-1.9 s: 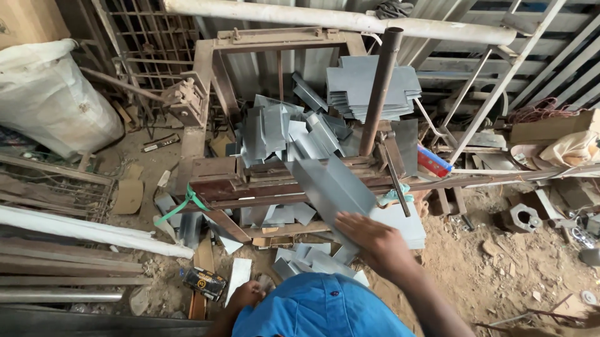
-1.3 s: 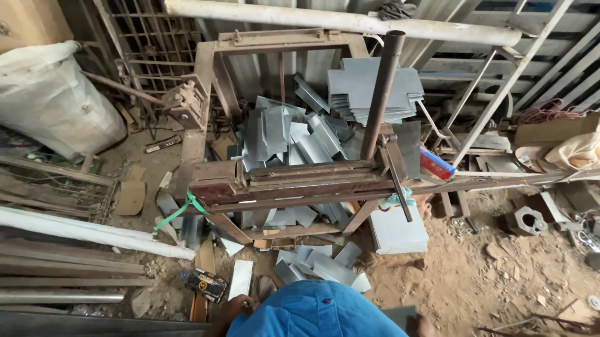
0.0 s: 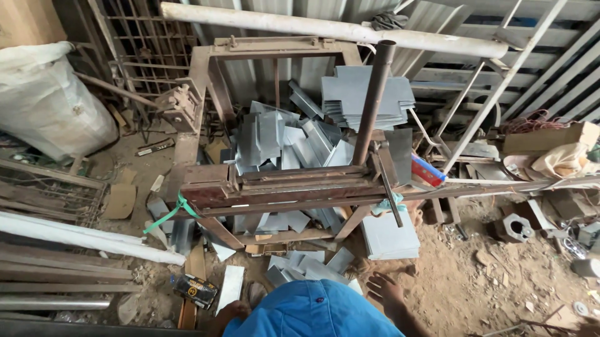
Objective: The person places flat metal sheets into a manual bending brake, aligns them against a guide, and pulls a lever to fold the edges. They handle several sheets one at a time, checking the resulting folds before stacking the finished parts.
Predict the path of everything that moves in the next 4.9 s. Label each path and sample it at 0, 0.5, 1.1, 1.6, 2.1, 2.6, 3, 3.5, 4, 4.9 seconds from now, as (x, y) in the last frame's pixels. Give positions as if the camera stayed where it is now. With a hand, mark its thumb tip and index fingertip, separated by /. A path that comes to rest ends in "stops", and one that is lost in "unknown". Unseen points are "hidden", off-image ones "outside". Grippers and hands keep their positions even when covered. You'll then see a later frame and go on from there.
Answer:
cross-shaped notched metal sheet: (366, 90) (366, 90) (366, 90) (369, 87) (371, 87) (409, 96) (448, 133) (346, 195) (313, 223) (315, 214)
left hand: (251, 307)/(249, 301) (251, 307)/(249, 301) (246, 312)/(245, 305) (244, 311)/(243, 305) (243, 310)/(242, 304) (249, 303)/(249, 297) (258, 265)/(261, 257) (282, 218)/(305, 215) (267, 227)/(279, 227) (274, 208)/(280, 210)
right hand: (378, 275)/(371, 268) (368, 220)/(359, 228) (381, 118)/(381, 105) (362, 114)/(345, 107) (367, 119)/(356, 110) (429, 123)/(415, 112) (493, 138)/(490, 128) (389, 223)/(391, 208) (353, 245)/(355, 243) (353, 232)/(350, 228)

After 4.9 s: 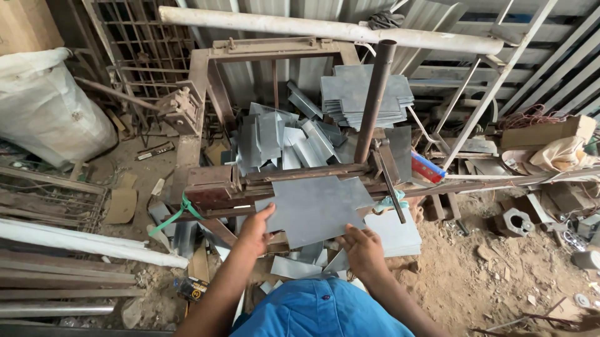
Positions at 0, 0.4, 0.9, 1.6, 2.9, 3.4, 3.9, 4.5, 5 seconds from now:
cross-shaped notched metal sheet: (314, 209) (311, 202) (308, 206) (305, 202) stops
left hand: (274, 205)/(279, 207) (268, 196)/(273, 197) (270, 197)/(272, 200) (269, 193)/(268, 194) stops
right hand: (352, 226)/(349, 222) (344, 221)/(339, 216) (333, 232)/(330, 228) (342, 190)/(343, 192) (344, 187)/(343, 188) stops

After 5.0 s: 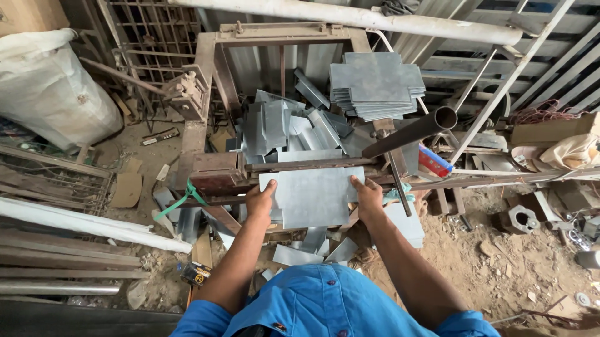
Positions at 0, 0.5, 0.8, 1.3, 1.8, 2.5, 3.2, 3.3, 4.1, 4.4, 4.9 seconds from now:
cross-shaped notched metal sheet: (313, 192) (313, 192) (313, 192) (313, 191) (311, 193) (317, 196) (327, 197) (327, 197) (327, 197) (317, 194) (309, 167)
bending brake's steel pipe lever: (409, 134) (409, 134) (409, 134) (409, 134) (409, 134) (408, 139) (397, 191) (395, 206) (389, 207) (391, 222) (409, 167)
left hand: (274, 182)/(274, 182) (275, 182)/(275, 182) (275, 181)/(274, 181) (276, 180)/(275, 181) (273, 182)/(273, 184) (307, 200)/(286, 184) (455, 240)/(446, 224) (444, 273)/(444, 257) (398, 271)/(410, 244) (337, 221)/(343, 197) (338, 180)/(334, 177)
right hand: (353, 177)/(351, 179) (353, 177)/(352, 180) (352, 176)/(351, 179) (353, 176)/(352, 179) (447, 121)/(437, 123) (456, 105)/(430, 125) (433, 222)/(429, 221) (408, 254)/(409, 250) (400, 290)/(394, 274) (395, 278)/(390, 268) (458, 147)/(464, 134)

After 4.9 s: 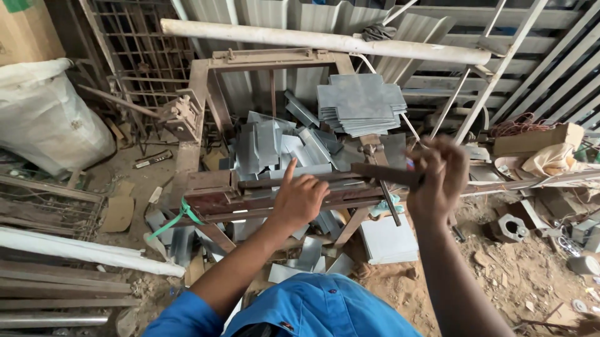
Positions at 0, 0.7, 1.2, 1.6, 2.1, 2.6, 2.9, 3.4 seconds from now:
cross-shaped notched metal sheet: (298, 180) (306, 163) (314, 198) (307, 184) (305, 183) (298, 199) (307, 223) (312, 212)
bending brake's steel pipe lever: (392, 175) (366, 104) stops
left hand: (327, 191)/(323, 188) (327, 155)/(311, 140) (313, 194)/(306, 176) (239, 211)/(239, 210) (301, 221)/(305, 224) (270, 225)/(271, 229) (273, 235)/(277, 236) (276, 221)/(277, 220)
right hand: (434, 155)/(439, 143) (342, 172)/(371, 148) (342, 216)/(344, 208) (329, 224)/(314, 207) (315, 247)/(311, 230) (359, 205)/(348, 200) (355, 208)/(344, 205) (363, 197)/(355, 196)

